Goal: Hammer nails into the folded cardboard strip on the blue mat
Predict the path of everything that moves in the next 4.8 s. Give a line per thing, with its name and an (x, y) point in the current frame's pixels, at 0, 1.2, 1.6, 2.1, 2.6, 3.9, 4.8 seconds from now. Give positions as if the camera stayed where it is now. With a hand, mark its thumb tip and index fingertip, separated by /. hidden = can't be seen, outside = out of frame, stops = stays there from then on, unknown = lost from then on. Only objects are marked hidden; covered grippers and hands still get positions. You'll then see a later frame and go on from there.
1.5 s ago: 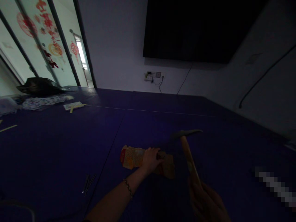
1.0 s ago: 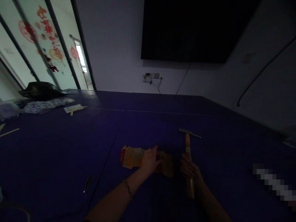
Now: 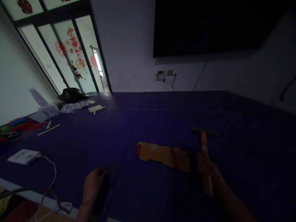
wooden-handled hammer: (205, 156) (204, 158) (204, 158) (204, 159) (204, 159) (183, 166) (182, 168)
small metal nail: hidden (142, 150) (169, 147) (169, 150) (170, 151) stops
left hand: (106, 170)/(108, 173) (143, 151)/(143, 155) (168, 146)/(169, 149) (169, 150)/(170, 150) (170, 151)/(171, 152) (171, 153)/(172, 153) (170, 154)/(171, 154)
right hand: (198, 158)/(202, 160) (198, 158)/(202, 163) (197, 158)/(200, 161) (197, 158)/(200, 161) (196, 158)/(199, 161) (180, 184)/(179, 185) (180, 187)/(182, 190)

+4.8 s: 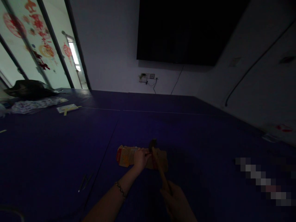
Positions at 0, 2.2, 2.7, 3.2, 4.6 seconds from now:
wooden-handled hammer: (160, 169) (185, 157) stops
small metal nail: hidden hidden hidden (85, 169) (148, 151)
left hand: (150, 155)/(151, 155) (78, 184)/(81, 186) (81, 183)/(83, 186) (87, 169)/(87, 172) (147, 153)/(147, 152)
right hand: (158, 189)/(160, 191) (180, 157)/(184, 161) stops

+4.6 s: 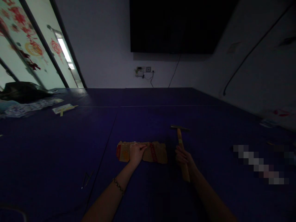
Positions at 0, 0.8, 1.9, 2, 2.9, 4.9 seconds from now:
wooden-handled hammer: (182, 149) (182, 150) (171, 154) (162, 158) (157, 162) (180, 147)
left hand: (146, 147)/(147, 146) (146, 146)/(147, 146) (146, 147)/(147, 147) (146, 147)/(147, 148) (146, 147)/(147, 148) (114, 156)/(117, 158)
right hand: (178, 148)/(182, 154) (177, 148)/(182, 154) (167, 163)/(171, 170) (161, 171)/(165, 177) (153, 177)/(156, 179) (177, 146)/(179, 152)

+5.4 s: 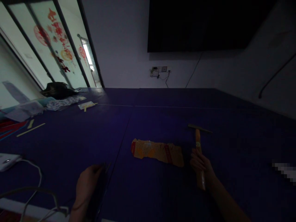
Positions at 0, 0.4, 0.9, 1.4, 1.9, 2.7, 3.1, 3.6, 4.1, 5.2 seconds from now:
wooden-handled hammer: (199, 153) (198, 153) (197, 153) (196, 153) (195, 153) (168, 163) (167, 164) (168, 163) (180, 155) (201, 151)
small metal nail: hidden hidden (143, 138) (157, 146) stops
left hand: (102, 168)/(102, 171) (104, 168)/(104, 173) (141, 137)/(142, 135) (156, 146)/(157, 146) (157, 147)/(158, 148) (157, 147)/(158, 148) (157, 148)/(158, 148) (157, 148)/(158, 148) (157, 149)/(158, 149) (143, 137)/(143, 135)
right hand: (194, 151)/(197, 157) (194, 152)/(196, 156) (193, 152)/(195, 157) (192, 152)/(194, 157) (191, 152)/(194, 158) (165, 176)/(169, 180) (164, 177)/(169, 184) (165, 177)/(167, 183) (175, 167)/(178, 173) (196, 151)/(198, 156)

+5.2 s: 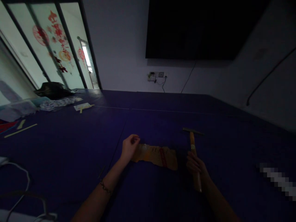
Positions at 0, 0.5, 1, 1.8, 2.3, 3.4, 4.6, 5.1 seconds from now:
wooden-handled hammer: (194, 155) (191, 154) (191, 155) (190, 155) (190, 155) (190, 157) (172, 167) (158, 173)
small metal nail: hidden hidden hidden (126, 148) (149, 145) (147, 148) stops
left hand: (139, 140)/(139, 138) (98, 170)/(97, 174) (101, 167)/(99, 174) (126, 151)/(127, 153) (149, 147)/(150, 146) (146, 149)/(148, 148) (147, 150)/(149, 152) (146, 151)/(148, 153)
right hand: (189, 155)/(192, 159) (187, 155)/(191, 161) (186, 154)/(191, 161) (186, 155)/(189, 159) (186, 155)/(189, 161) (186, 155)/(190, 162) (167, 173)/(171, 180) (154, 183)/(158, 189)

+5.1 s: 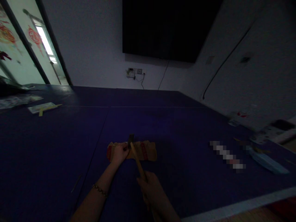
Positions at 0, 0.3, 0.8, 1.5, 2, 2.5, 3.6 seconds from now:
wooden-handled hammer: (140, 168) (139, 167) (139, 164) (139, 165) (141, 162) (168, 141) (169, 145)
left hand: (128, 149)/(130, 150) (128, 148)/(130, 150) (128, 148)/(130, 149) (128, 149)/(129, 151) (128, 149)/(130, 150) (130, 148)/(131, 149) (77, 170)/(79, 168)
right hand: (136, 178)/(140, 183) (135, 178)/(139, 184) (135, 176)/(139, 181) (136, 176)/(138, 181) (137, 174)/(141, 179) (165, 144)/(165, 146) (165, 144)/(169, 150)

